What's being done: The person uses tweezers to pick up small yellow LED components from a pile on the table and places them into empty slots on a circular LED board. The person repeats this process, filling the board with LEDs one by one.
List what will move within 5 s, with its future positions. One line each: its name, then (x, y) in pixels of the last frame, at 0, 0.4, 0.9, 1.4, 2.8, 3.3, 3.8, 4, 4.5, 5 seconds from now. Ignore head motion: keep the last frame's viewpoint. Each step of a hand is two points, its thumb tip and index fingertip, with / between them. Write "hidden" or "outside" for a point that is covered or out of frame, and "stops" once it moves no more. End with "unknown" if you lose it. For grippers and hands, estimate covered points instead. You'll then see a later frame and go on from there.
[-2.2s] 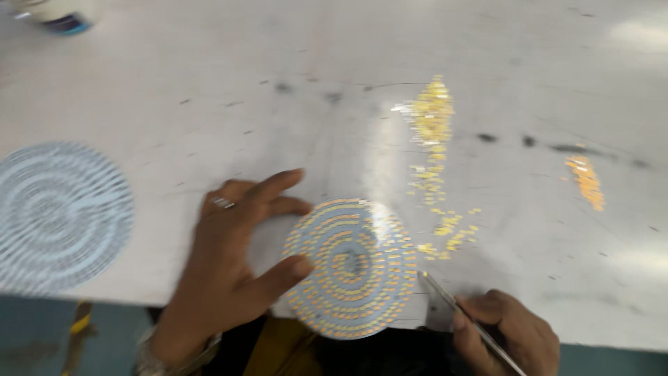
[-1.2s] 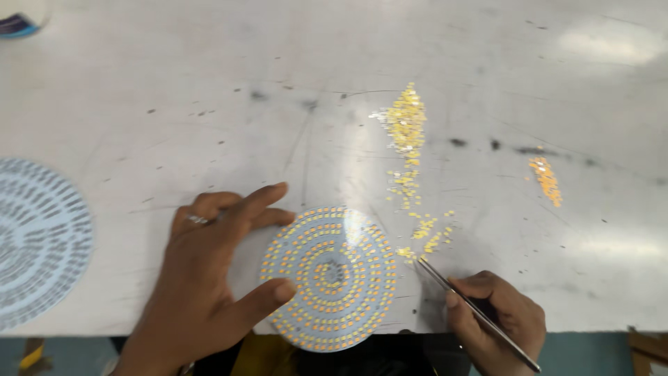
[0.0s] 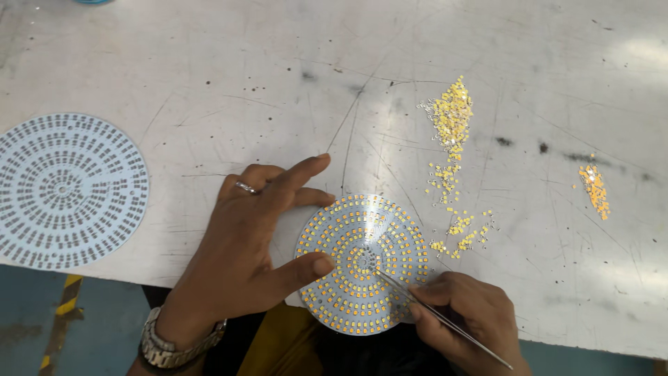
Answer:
metal tweezers: (443, 319) (438, 317) (508, 316) (495, 312) (450, 315) (509, 308) (509, 312) (512, 312) (509, 314) (454, 304)
left hand: (337, 266)/(320, 159) (339, 267)/(322, 159) (324, 262)/(298, 154) (324, 265)/(301, 161) (342, 258)/(326, 152) (329, 263)/(319, 162) (315, 256)/(303, 167) (316, 259)/(305, 169) (330, 263)/(323, 163) (335, 259)/(325, 155)
right hand: (414, 309)/(422, 294) (404, 301)/(415, 290) (470, 297)/(479, 289) (463, 295)/(472, 284) (415, 303)/(422, 288) (472, 293)/(480, 286) (475, 298)/(486, 288) (477, 295)/(487, 287) (471, 301)/(477, 291) (420, 301)/(426, 285)

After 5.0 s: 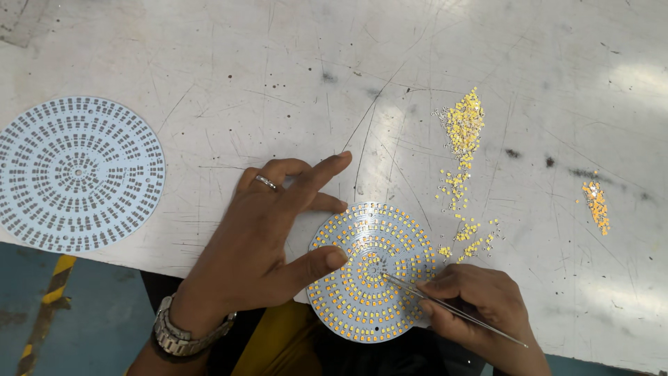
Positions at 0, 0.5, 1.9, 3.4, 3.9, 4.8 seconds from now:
metal tweezers: (455, 310) (465, 312) (490, 329) (472, 339) (533, 327) (539, 332)
left hand: (348, 258)/(342, 155) (349, 259)/(343, 157) (340, 262)/(340, 165) (347, 265)/(348, 167) (272, 213)/(290, 141) (238, 283)/(259, 212)
right hand: (422, 305)/(429, 290) (433, 305)/(440, 293) (454, 315)/(462, 305) (456, 330)/(458, 321) (546, 333)/(529, 327) (550, 331)/(531, 326)

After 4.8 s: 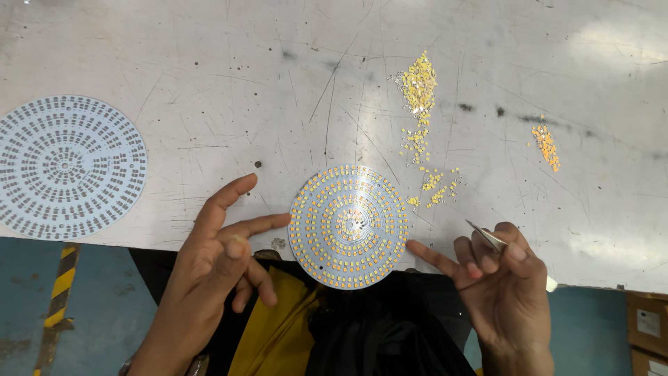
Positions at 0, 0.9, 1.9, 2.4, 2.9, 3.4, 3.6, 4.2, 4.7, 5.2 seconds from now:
metal tweezers: (503, 248) (418, 282) (422, 278) (419, 278) (420, 277) (418, 279) (416, 280) (421, 276) (420, 278) (428, 275)
round board filled with LEDs: (348, 227) (326, 180) stops
left hand: (236, 232)/(247, 180) (293, 171)/(257, 100) stops
right hand: (511, 244)/(497, 244) (395, 268)/(407, 259) (400, 262)/(416, 261) (398, 261)/(416, 262) (397, 262)/(412, 259) (399, 262)/(413, 260) (395, 263)/(411, 263) (399, 260)/(412, 254) stops

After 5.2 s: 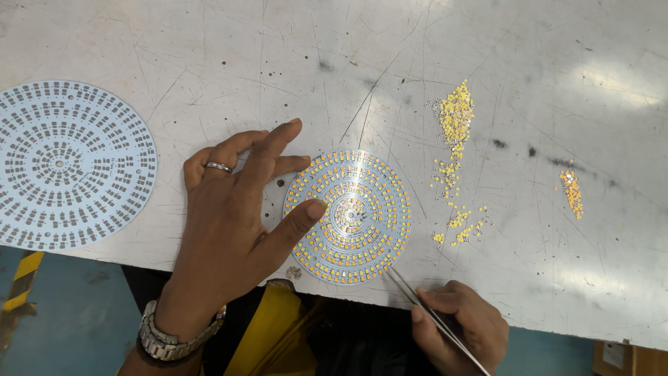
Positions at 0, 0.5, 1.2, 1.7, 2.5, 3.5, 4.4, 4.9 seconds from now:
metal tweezers: (439, 321) (441, 319) (442, 319) (504, 293) (473, 252) (657, 302) (590, 258) (558, 236)
round board filled with LEDs: (347, 216) (347, 216) (347, 216) (347, 216) (356, 209) (654, 194) outside outside
empty round LED board: (60, 164) (60, 164) (60, 164) (60, 164) (60, 164) (60, 164) (60, 164) (159, 147)
right hand: (412, 299)/(426, 292) (416, 294)/(427, 288) (415, 297)/(426, 288) (496, 289)/(489, 285) (474, 242)/(463, 248) (660, 305)/(654, 302) unknown

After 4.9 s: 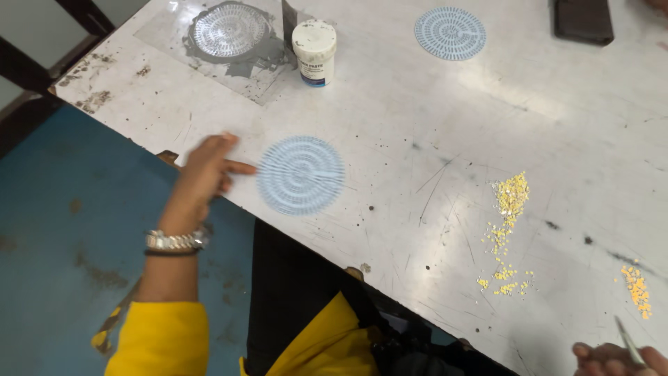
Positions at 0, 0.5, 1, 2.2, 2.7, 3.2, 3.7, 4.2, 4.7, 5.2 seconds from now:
metal tweezers: (634, 351) (606, 364) outside (581, 272) (566, 277) (545, 269) (556, 274) (549, 270) (655, 341) (548, 213)
empty round LED board: (301, 174) (383, 201) (388, 231) stops
pile of yellow LEDs: (511, 197) (511, 197) (511, 197) (511, 197) (511, 197) (511, 197) (511, 197) (511, 197) (511, 197) (499, 203)
left hand: (232, 136)/(239, 142) (362, 107)/(362, 130) (390, 110)/(390, 135) (385, 141)/(375, 159) (374, 156)/(369, 164) (366, 160)/(364, 165) (361, 163)/(360, 167) (362, 163)/(360, 166) (374, 157)/(370, 162) (378, 158)/(378, 163)
right hand: (649, 341)/(626, 340) (615, 357)/(594, 355) outside/(513, 364) (561, 256)/(550, 238) (542, 267)/(545, 265) (515, 248)/(522, 247) (524, 261)/(534, 263) (521, 260)/(526, 260) (615, 313)/(623, 314) (535, 213)/(523, 202)

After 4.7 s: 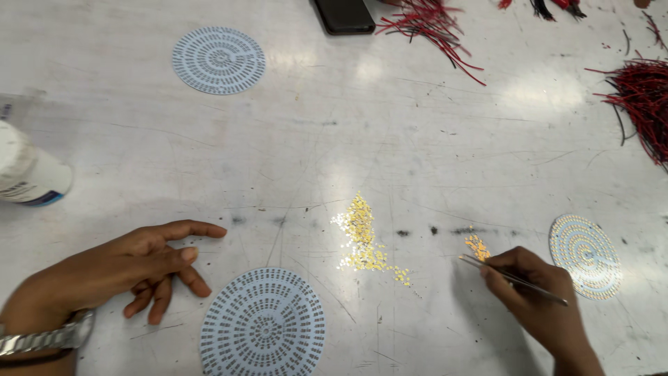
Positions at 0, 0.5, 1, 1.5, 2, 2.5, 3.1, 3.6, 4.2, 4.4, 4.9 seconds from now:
metal tweezers: (515, 280) (404, 217) (400, 226) (401, 222) (419, 212) (422, 216) (413, 219) (425, 211) (420, 210) (425, 210) (421, 215)
left hand: (207, 243)/(212, 238) (211, 245)/(222, 237) (214, 243)/(226, 237) (212, 246)/(221, 241) (211, 247)/(223, 240) (208, 256)/(213, 243) (207, 256)/(214, 243) (213, 253)/(212, 248) stops
right hand: (483, 270)/(488, 265) (394, 221)/(380, 215) (404, 232)/(383, 229) (404, 231)/(389, 225) (418, 225)/(400, 212) (416, 226)/(402, 218) (411, 228)/(397, 220) (424, 224)/(410, 211) (424, 224)/(407, 212) (427, 221)/(409, 211) (424, 226)/(406, 218)

